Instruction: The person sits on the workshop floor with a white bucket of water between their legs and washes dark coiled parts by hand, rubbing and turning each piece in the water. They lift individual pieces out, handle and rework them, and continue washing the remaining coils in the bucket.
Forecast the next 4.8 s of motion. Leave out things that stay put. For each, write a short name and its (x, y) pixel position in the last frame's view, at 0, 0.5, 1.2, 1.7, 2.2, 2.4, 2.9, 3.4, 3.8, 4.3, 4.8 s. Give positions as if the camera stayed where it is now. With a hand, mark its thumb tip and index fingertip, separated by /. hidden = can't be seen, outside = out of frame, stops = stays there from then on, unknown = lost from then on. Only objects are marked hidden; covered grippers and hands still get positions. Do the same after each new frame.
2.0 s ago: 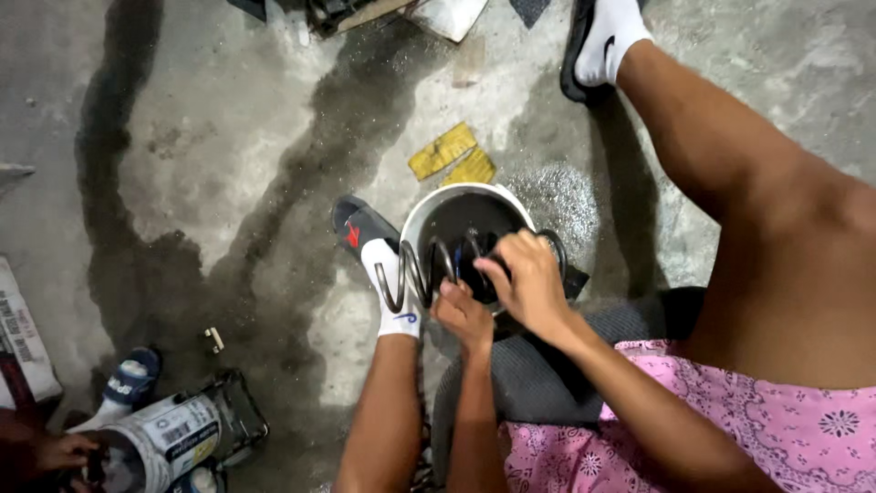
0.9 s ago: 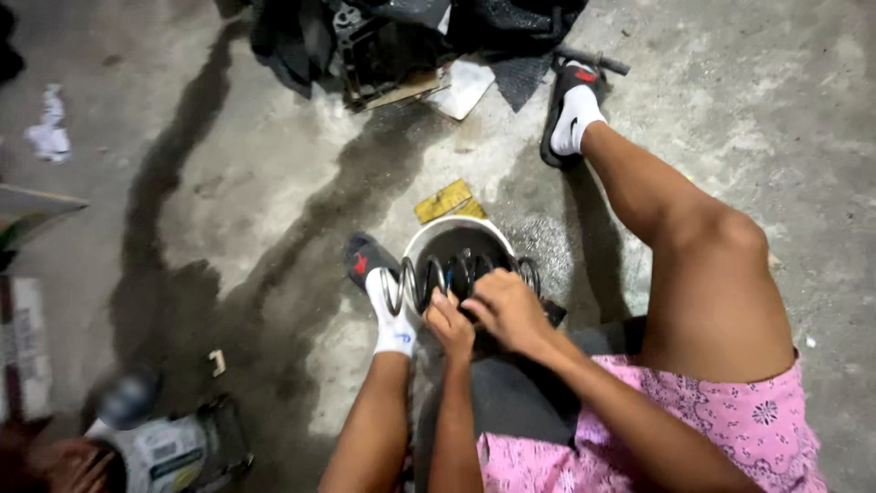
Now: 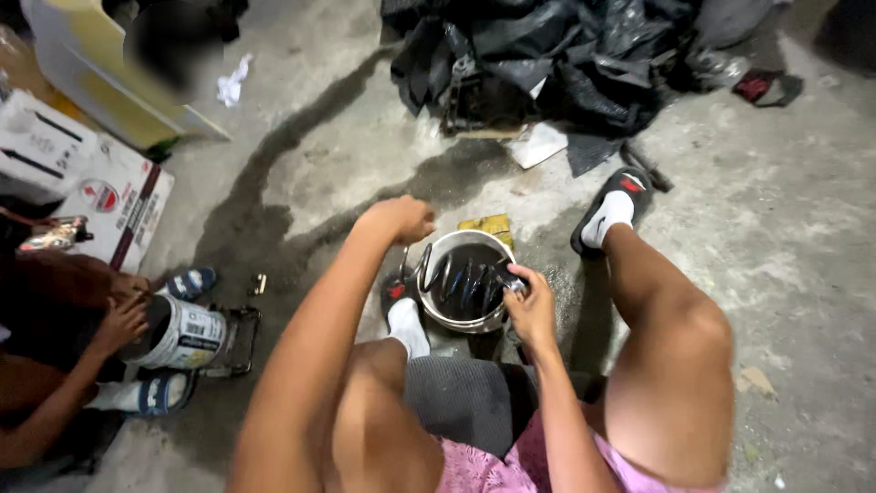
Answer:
black metal coil spring: (463, 279) (471, 311) (497, 304) (505, 305) (516, 312) (503, 313) (476, 317) (470, 314) (489, 311) (498, 304) (501, 305)
small black sandpaper piece: (509, 278) (523, 314) (557, 289) hidden hidden hidden hidden hidden hidden hidden hidden
left hand: (430, 229)/(429, 222) (480, 255)/(480, 253) (479, 321)/(510, 284) (474, 324)/(491, 298) (473, 290)/(478, 269) (389, 260)/(386, 235) outside outside (310, 479)/(296, 472) (498, 283)/(490, 278) (506, 279)/(503, 284)
right hand: (507, 290)/(510, 268) (531, 317)/(525, 313) (559, 297)/(570, 299) (525, 269)/(516, 262) (498, 291)/(486, 290) (491, 290)/(481, 287) (472, 285)/(468, 281) (461, 277)/(460, 271) (487, 277)/(479, 276) (525, 294)/(513, 280) (537, 323)/(518, 296)

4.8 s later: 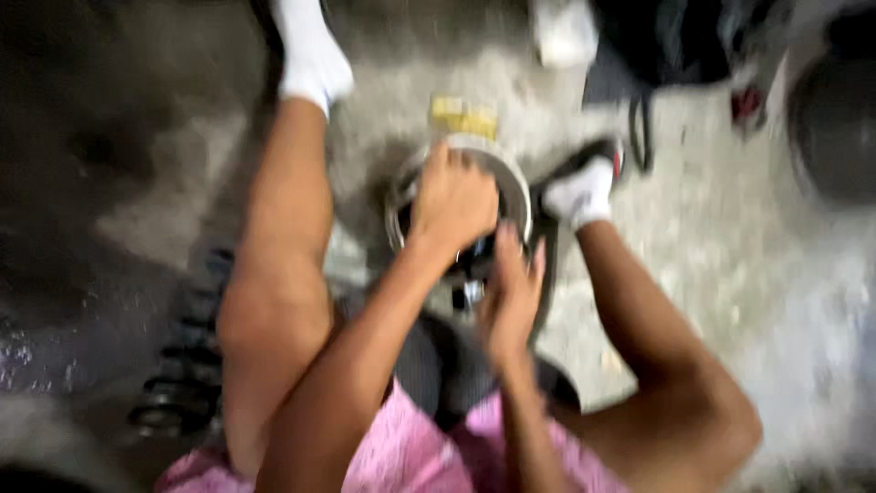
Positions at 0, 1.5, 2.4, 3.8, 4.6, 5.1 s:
black metal coil spring: (468, 226) (460, 225) (455, 228) (443, 242) (452, 238) (450, 239)
small black sandpaper piece: hidden (501, 233) (490, 226) hidden hidden (482, 240)
left hand: (489, 197)/(474, 196) (459, 177)/(445, 146) (447, 174)/(445, 168) (409, 181)/(409, 173) stops
right hand: (508, 269)/(503, 232) (495, 240)/(501, 233) (486, 226)/(492, 216) (449, 264)/(463, 222) (460, 259)/(472, 225) (484, 246)/(494, 233)

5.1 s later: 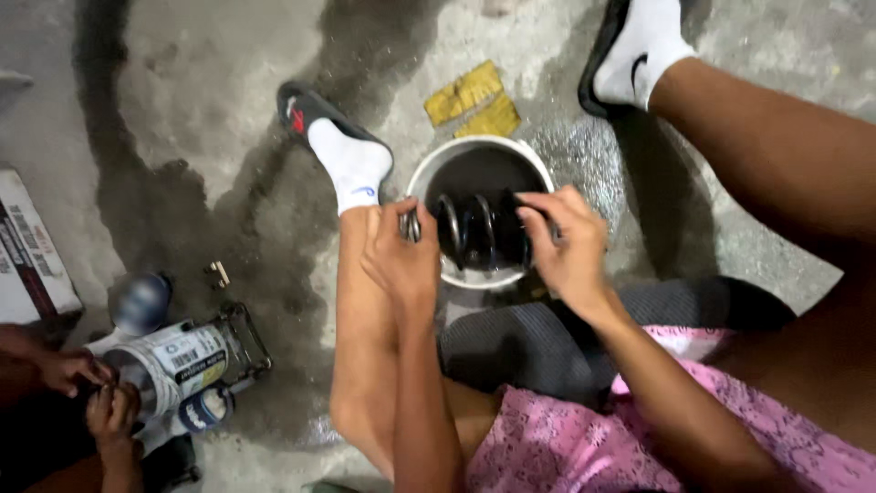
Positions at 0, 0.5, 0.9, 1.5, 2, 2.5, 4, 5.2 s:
black metal coil spring: (485, 230) (480, 230) (488, 231) (469, 235) (470, 221) (477, 230) (474, 226) (503, 220)
small black sandpaper piece: (517, 208) (527, 210) (509, 230) (506, 233) hidden hidden hidden hidden
left hand: (419, 206)/(411, 204) (421, 204)/(412, 203) (470, 233)/(447, 207) (494, 244)/(486, 236) (470, 215)/(445, 183) (469, 230)/(445, 185) (461, 232)/(441, 188) (489, 264)/(486, 222)
right hand: (525, 211)/(523, 193) (537, 218)/(534, 190) (527, 232)/(525, 219) (501, 250)/(498, 221) (521, 197)/(489, 169) (515, 229)/(491, 186) (519, 288)/(497, 243) (511, 189)/(490, 195)

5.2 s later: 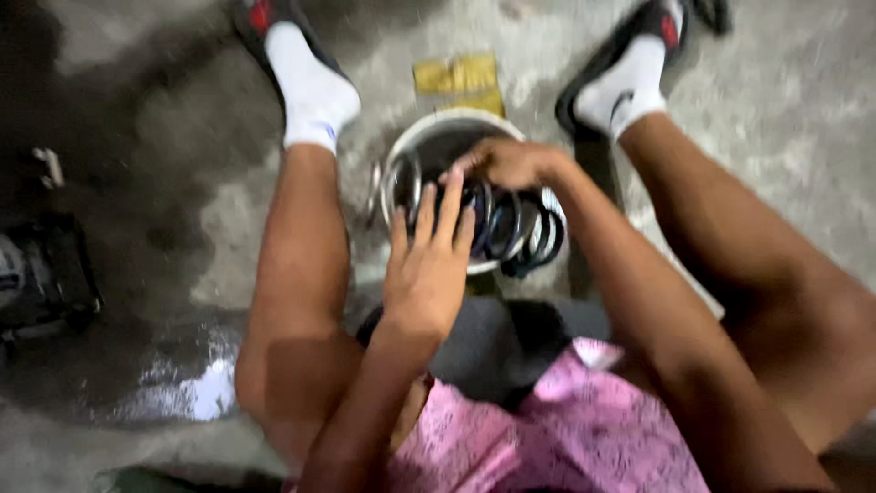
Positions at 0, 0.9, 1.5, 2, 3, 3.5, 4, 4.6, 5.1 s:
black metal coil spring: (468, 212) (467, 199) (453, 200) (451, 207) (450, 211) (445, 208) (449, 208) (452, 206) (452, 200)
left hand: (455, 250)/(463, 208) (467, 223)/(458, 157) (446, 234)/(441, 163) (457, 208)/(435, 159) (445, 216)/(431, 166) (441, 208)/(428, 162) (454, 208)/(433, 160) (455, 201)/(439, 156) (451, 196)/(447, 153)
right hand: (476, 186)/(451, 184) (496, 267)/(482, 214) (464, 259)/(481, 198) (464, 253)/(485, 187) (444, 241)/(480, 181) (449, 258)/(479, 199) (451, 271)/(477, 213) (449, 254)/(484, 180) (418, 284)/(431, 230)

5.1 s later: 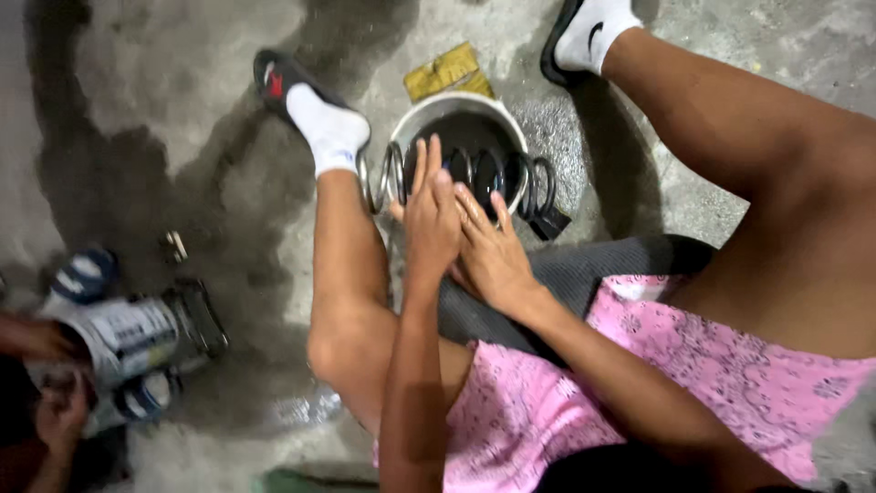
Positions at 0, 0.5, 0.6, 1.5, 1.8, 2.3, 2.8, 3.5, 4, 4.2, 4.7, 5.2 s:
black metal coil spring: (458, 181) (462, 175) (462, 173) (453, 183) (453, 183) (443, 184) (443, 188) (461, 164) (497, 146) (490, 149) (473, 165) (450, 158)
small black sandpaper piece: hidden hidden hidden (474, 215) (456, 236) (446, 236) (427, 221) (489, 89) hidden hidden hidden hidden
left hand: (443, 173)/(435, 139) (460, 199)/(451, 168) (473, 210)/(468, 177) (485, 223)/(465, 204) (448, 237)/(438, 233) (443, 224)/(437, 217) (434, 226)/(413, 212) (424, 99)/(425, 72) (462, 89)/(441, 85) (462, 105)/(435, 92) (445, 114)/(439, 90) (444, 122)/(435, 89)
right hand: (449, 265)/(447, 213) (492, 252)/(477, 203) (497, 246)/(480, 203) (497, 248)/(491, 214) (525, 219)/(558, 161) (523, 170)/(518, 174) (541, 178)/(553, 158) (516, 95)/(491, 73) (521, 110)/(506, 114) (517, 101)/(488, 94) (506, 144)/(498, 121) (479, 213)/(476, 142)

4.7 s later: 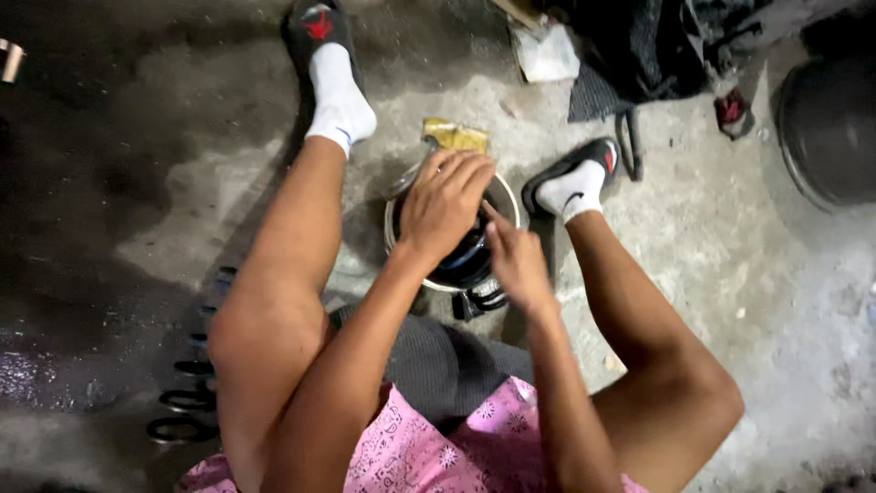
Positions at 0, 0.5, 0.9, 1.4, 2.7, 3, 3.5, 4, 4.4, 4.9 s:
black metal coil spring: (461, 236) (454, 220) (451, 214) (459, 218) (469, 227) (456, 228) (459, 234) (460, 237) (457, 226) (450, 228)
left hand: (479, 188)/(488, 169) (468, 191)/(481, 165) (466, 191)/(475, 163) (459, 194)/(470, 187) (473, 188)/(480, 182) (469, 193)/(478, 182) (468, 194)/(467, 196) (465, 194)/(464, 197) (464, 193)/(467, 189) (462, 191)/(466, 186)
right hand: (491, 236)/(489, 214) (447, 276)/(481, 222) (458, 269)/(487, 207) (494, 277)/(491, 250) (511, 191)/(498, 185) (466, 278)/(492, 226) (460, 276)/(495, 227) (474, 275)/(492, 248) (507, 250)/(504, 240) (482, 240)/(480, 224)

